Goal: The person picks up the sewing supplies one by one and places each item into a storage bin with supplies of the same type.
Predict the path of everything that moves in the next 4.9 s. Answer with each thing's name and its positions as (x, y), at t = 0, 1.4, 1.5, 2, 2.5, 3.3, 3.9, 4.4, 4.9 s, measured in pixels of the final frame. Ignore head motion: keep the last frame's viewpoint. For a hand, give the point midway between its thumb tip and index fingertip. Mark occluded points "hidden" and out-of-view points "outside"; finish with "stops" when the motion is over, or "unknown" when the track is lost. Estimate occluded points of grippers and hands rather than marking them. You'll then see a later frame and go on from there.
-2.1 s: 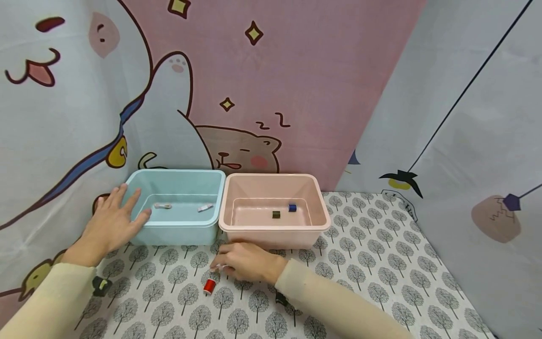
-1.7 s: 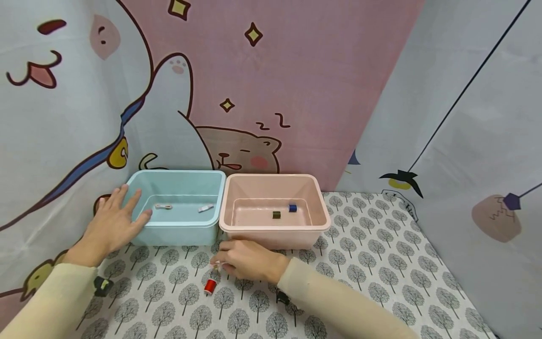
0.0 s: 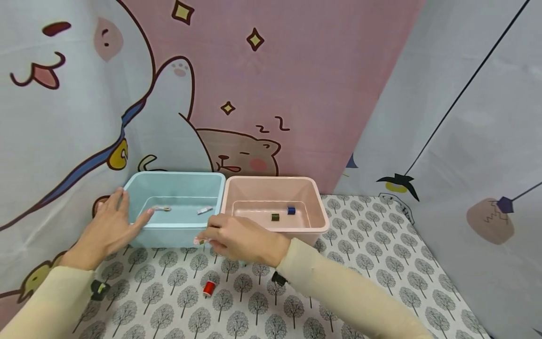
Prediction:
pink-headed safety pin: (202, 241) (200, 209) (200, 207) (198, 204) (199, 197) (194, 189) (190, 179) (202, 215) (202, 215)
right hand: (210, 242) (207, 209) (206, 209) (205, 204) (206, 198) (200, 189) (197, 178) (199, 182) (204, 193)

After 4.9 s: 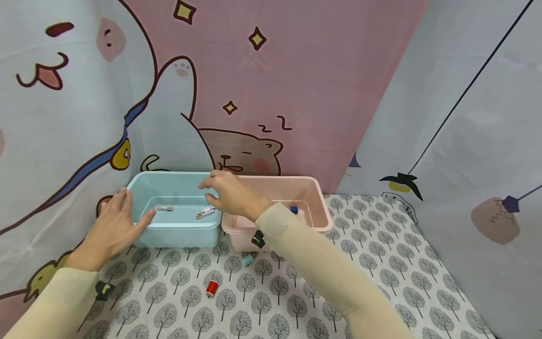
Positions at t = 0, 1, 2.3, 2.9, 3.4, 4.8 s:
red thread spool: (212, 288) (212, 288) (213, 287) (212, 286) (217, 278) (240, 246)
right hand: (207, 193) (213, 243) (211, 292) (213, 294) (217, 285) (238, 252)

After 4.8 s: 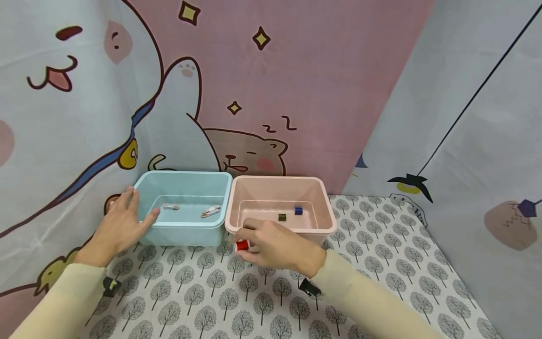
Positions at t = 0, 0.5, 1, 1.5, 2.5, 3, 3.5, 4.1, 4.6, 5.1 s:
red thread spool: (242, 246) (260, 228) (270, 207) (278, 194) (277, 180) (260, 210) stops
right hand: (240, 252) (258, 234) (269, 212) (277, 197) (277, 184) (276, 186) (276, 193) (274, 218) (271, 247) (265, 267)

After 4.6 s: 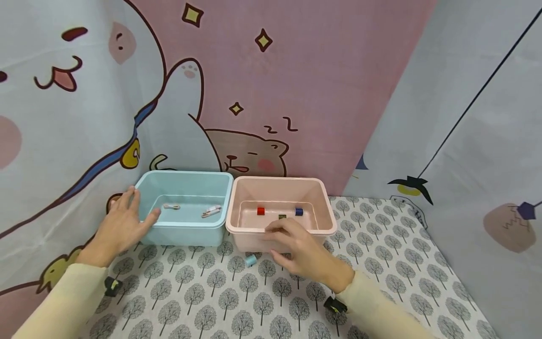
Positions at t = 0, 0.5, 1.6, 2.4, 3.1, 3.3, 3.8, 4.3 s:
light blue thread spool: (251, 260) (251, 260) (252, 262) (253, 266) (254, 270) (254, 271) (254, 269) (256, 265)
right hand: (271, 247) (266, 267) (256, 268) (253, 269) (257, 274) stops

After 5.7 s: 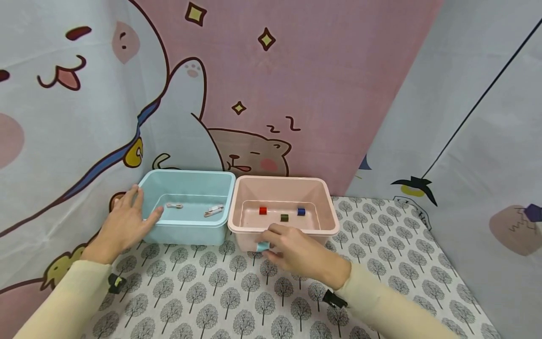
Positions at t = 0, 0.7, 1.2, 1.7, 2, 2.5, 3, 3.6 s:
light blue thread spool: (263, 246) (270, 224) (274, 207) (276, 195) (275, 190) (276, 185) (274, 195) (276, 211)
right hand: (265, 251) (273, 226) (277, 211) (278, 199) (278, 193) (279, 187) (279, 184) (283, 187)

